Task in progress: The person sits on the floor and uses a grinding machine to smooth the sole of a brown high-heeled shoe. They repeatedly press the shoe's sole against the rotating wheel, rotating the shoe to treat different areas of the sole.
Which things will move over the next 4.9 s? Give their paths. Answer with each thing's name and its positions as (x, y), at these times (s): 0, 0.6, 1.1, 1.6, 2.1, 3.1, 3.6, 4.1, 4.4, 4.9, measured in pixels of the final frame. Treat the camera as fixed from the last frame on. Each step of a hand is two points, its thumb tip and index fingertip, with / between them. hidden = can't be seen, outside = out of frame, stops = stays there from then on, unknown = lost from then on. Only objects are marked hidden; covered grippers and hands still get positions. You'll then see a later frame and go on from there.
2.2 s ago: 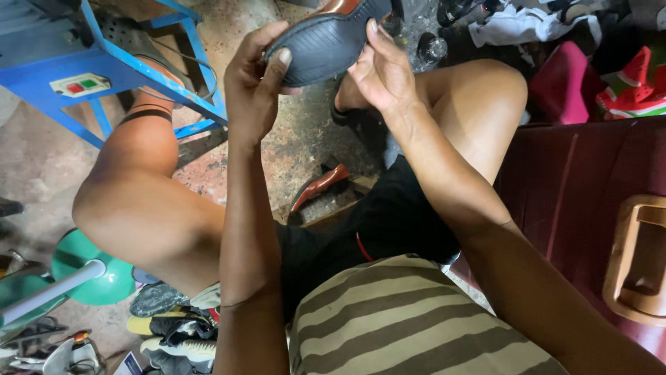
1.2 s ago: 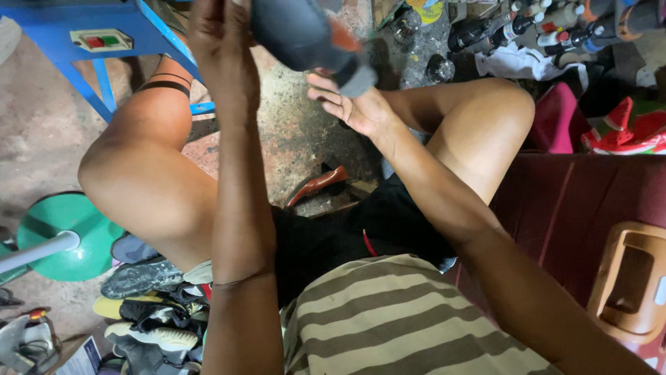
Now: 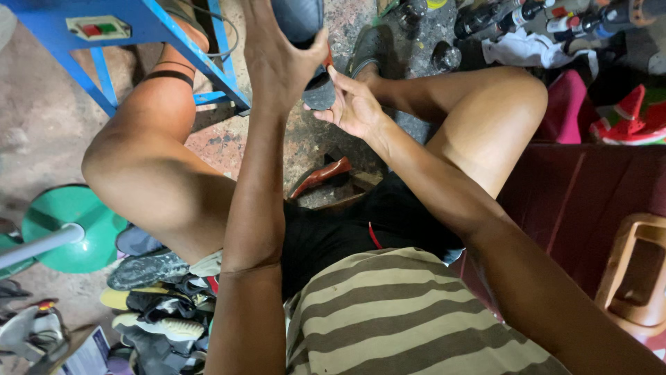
brown high-heeled loafer: (307, 36) (318, 35) (320, 35) (308, 50) (294, 72) (332, 81) stops
brown high-heeled loafer: (319, 178) (319, 178) (319, 178) (319, 178) (319, 178) (329, 168) (317, 151) (337, 85) (337, 102) (324, 91)
left hand: (323, 29)/outside (299, 27)/outside (285, 17)/outside (268, 28)/(257, 10) (260, 58)/(278, 47) (330, 177)/(321, 166) (314, 164)/(309, 158) (283, 48)/(296, 49) (293, 65)/(348, 55) (273, 48)/(316, 42)
right hand: (332, 68)/(311, 73) (345, 57)/(328, 68) (349, 60)/(336, 57) (335, 77)/(340, 62) (307, 125)/(316, 94) (331, 154)/(342, 140) (333, 165)/(314, 138) (330, 89)/(314, 92) (347, 87)/(326, 123) (349, 68)/(330, 72)

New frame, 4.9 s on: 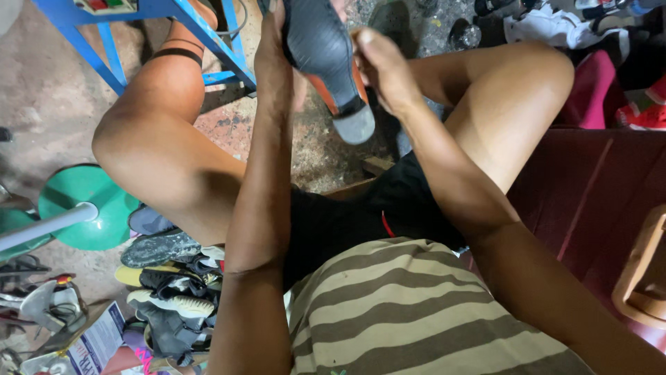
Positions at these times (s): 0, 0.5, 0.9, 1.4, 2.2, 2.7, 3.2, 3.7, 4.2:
brown high-heeled loafer: (328, 57) (336, 56) (343, 59) (345, 64) (337, 60) (312, 54) (320, 54) (327, 56) (334, 42)
left hand: (272, 10)/(320, 4) (277, 3)/(319, 1) (327, 22)/outside (346, 30)/outside (325, 34)/outside (302, 32)/(309, 6) (302, 46)/(313, 6) (321, 39)/outside (328, 12)/outside
right hand: (357, 36)/(336, 41) (355, 47)/(346, 41) (364, 40)/(344, 42) (357, 33)/(354, 27) (348, 60)/(341, 35) (349, 54)/(337, 39) (356, 57)/(346, 41) (354, 50)/(344, 30) (354, 64)/(355, 10)

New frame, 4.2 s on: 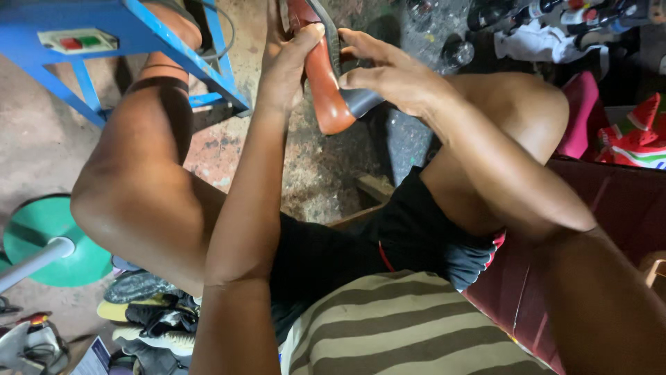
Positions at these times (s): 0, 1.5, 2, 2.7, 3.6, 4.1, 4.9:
brown high-heeled loafer: (324, 60) (316, 12) outside outside outside stops
left hand: (317, 28)/outside outside outside outside outside outside outside
right hand: (345, 83)/(344, 26) outside outside outside outside outside outside

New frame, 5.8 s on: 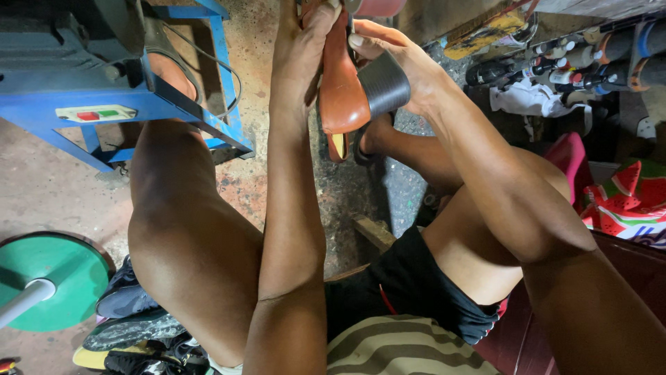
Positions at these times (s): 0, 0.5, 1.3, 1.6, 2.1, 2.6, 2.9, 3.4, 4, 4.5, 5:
left hand: (330, 4)/outside (334, 9)/outside (339, 23)/outside (341, 28)/outside (329, 14)/outside (327, 10)/outside (324, 9)/outside outside (332, 10)/outside (327, 4)/outside outside
right hand: (369, 38)/(355, 23) (360, 41)/(349, 28) (357, 50)/(347, 32) (355, 49)/(342, 33) (368, 44)/(348, 28) (367, 42)/(351, 27) (367, 44)/(352, 27) (371, 43)/(356, 25) (368, 50)/(349, 30) (364, 44)/(347, 29) (372, 42)/(358, 27)

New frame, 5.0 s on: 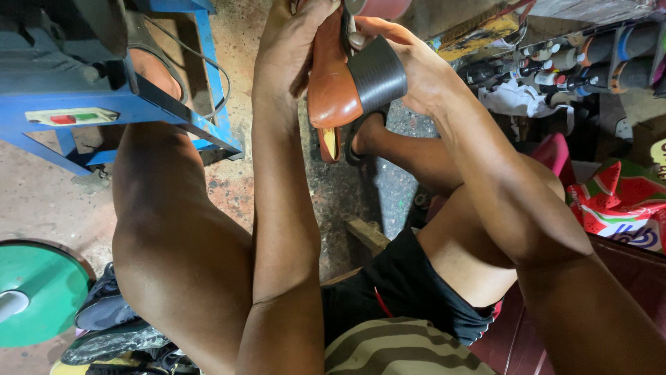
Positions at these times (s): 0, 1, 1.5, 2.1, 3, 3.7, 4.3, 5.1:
brown high-heeled loafer: (334, 55) (337, 59) (342, 68) (347, 90) (362, 107) (343, 77) (332, 63) (333, 62)
left hand: outside (334, 3)/outside (342, 15)/outside (336, 70)/(365, 38) (358, 91)/(380, 72) (340, 19)/(344, 17) outside/(339, 3) outside/(341, 2)
right hand: (373, 39)/(359, 23) (364, 47)/(339, 23) (364, 60)/(347, 25) (380, 123)/(386, 69) (397, 116)/(410, 86) (365, 60)/(348, 39) (360, 48)/(337, 22) (371, 46)/(360, 24)

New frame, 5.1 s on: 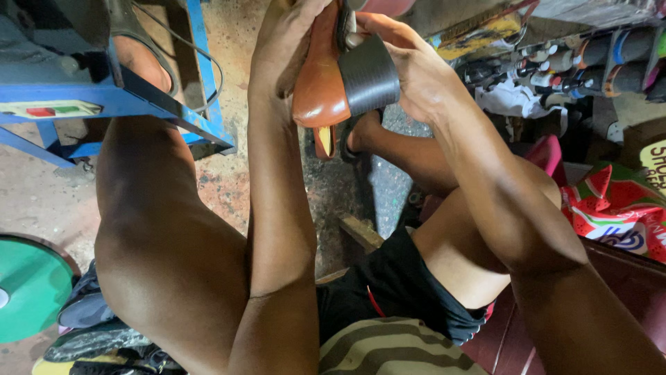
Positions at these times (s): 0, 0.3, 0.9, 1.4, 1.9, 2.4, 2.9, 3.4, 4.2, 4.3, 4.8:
brown high-heeled loafer: (328, 54) (332, 57) (334, 63) (336, 65) (337, 74) (322, 78) (345, 106) (356, 114) (361, 92) (363, 85) (354, 64)
left hand: outside outside outside/(341, 6) outside/(339, 4) (339, 7)/outside (308, 45)/(348, 11) (341, 83)/(369, 68) (335, 97)/(356, 81) (365, 36)/(365, 43) unknown
right hand: (368, 39)/(357, 16) (364, 45)/(344, 17) (365, 52)/(342, 17) (365, 51)/(344, 20) (358, 75)/(343, 29) (356, 118)/(369, 56) (389, 118)/(398, 103) (406, 136)/(410, 121) (387, 64)/(372, 54) (385, 58)/(369, 50) (376, 37)/(362, 24)

